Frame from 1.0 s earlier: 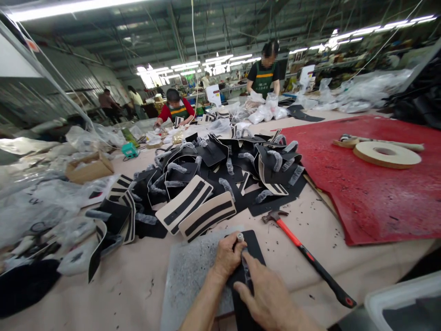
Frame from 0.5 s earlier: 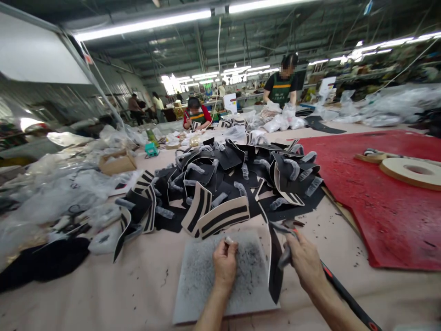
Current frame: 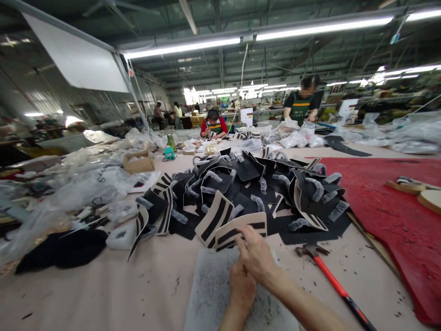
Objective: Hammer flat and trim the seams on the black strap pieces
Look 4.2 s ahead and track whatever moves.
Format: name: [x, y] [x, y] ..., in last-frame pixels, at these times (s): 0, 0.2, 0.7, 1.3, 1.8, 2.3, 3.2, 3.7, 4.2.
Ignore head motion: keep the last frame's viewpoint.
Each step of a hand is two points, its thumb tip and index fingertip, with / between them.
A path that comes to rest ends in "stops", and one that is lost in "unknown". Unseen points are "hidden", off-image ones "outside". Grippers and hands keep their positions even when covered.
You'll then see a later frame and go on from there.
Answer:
red and black claw hammer: [332, 280] [332, 280] [332, 280] [332, 280] [332, 280] [332, 280] [337, 269] [329, 281] [351, 297]
black panel with striped back and wrapped handle: [238, 230] [233, 234] [262, 292] [280, 309] [281, 316] [284, 316] [283, 313] [284, 318] [282, 313]
slim white-wrapped metal punch: [246, 261] [246, 262] [224, 297] [254, 309] [262, 246] [266, 250] [271, 255] [271, 259] [270, 254]
right hand: [237, 242]/[233, 233] [245, 223]/[240, 218] [293, 281]/[277, 279] [269, 280]/[273, 264] [274, 286]/[271, 271] [272, 284]/[272, 270] [328, 274]/[331, 288] [323, 278]/[330, 291] [315, 296]/[300, 274]

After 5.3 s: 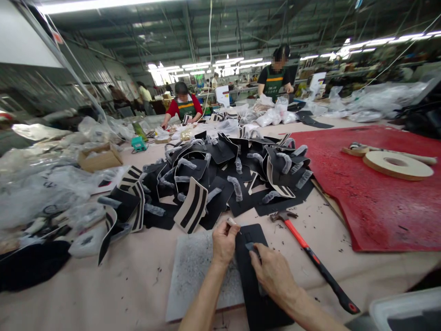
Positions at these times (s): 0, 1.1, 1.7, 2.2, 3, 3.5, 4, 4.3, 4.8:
red and black claw hammer: [308, 250] [305, 245] [297, 239] [295, 245] [293, 239] stops
black panel with striped back and wrapped handle: [260, 276] [263, 275] [264, 275] [263, 279] [259, 259] hidden hidden hidden hidden
black panel with striped back and wrapped handle: [192, 206] [192, 206] [192, 206] [192, 206] [192, 206] [192, 206] [190, 206] [220, 186] [248, 272]
slim white-wrapped metal punch: [232, 223] [246, 229] [249, 230] [248, 234] [227, 224] [226, 224] [226, 224] [226, 224] [216, 227]
left hand: [237, 225]/[237, 228] [250, 232]/[251, 232] [250, 234]/[253, 234] [250, 234]/[252, 237] [234, 224]/[235, 230] unknown
right hand: [254, 252]/[252, 248] [290, 245]/[290, 239] [293, 242]/[296, 249] [289, 244]/[294, 251] [270, 246]/[265, 250] unknown

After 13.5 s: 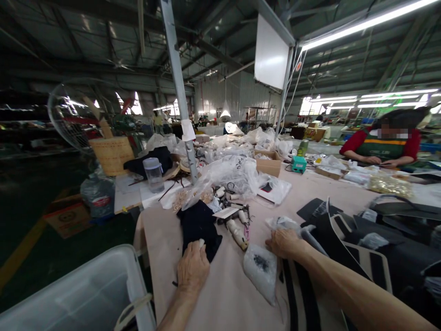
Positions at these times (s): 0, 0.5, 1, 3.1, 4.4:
right hand: [269, 244]/[274, 245] [245, 222]/[247, 221] [240, 212]/[242, 215] [237, 293]/[232, 278] [237, 285]/[228, 278]

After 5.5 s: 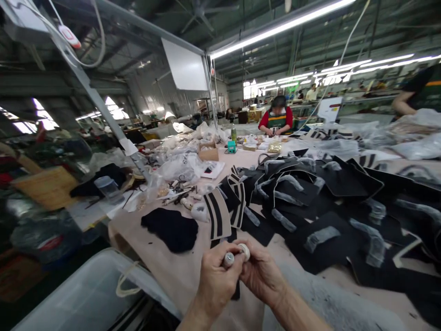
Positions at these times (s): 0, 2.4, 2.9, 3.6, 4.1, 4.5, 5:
slim white-wrapped metal punch: [228, 260] hidden [189, 221] [333, 328] outside outside outside
white-wrapped metal punch: [243, 251] hidden [191, 209] [334, 297] [350, 330] outside outside
thick white-wrapped metal punch: hidden hidden [209, 221] outside outside outside outside

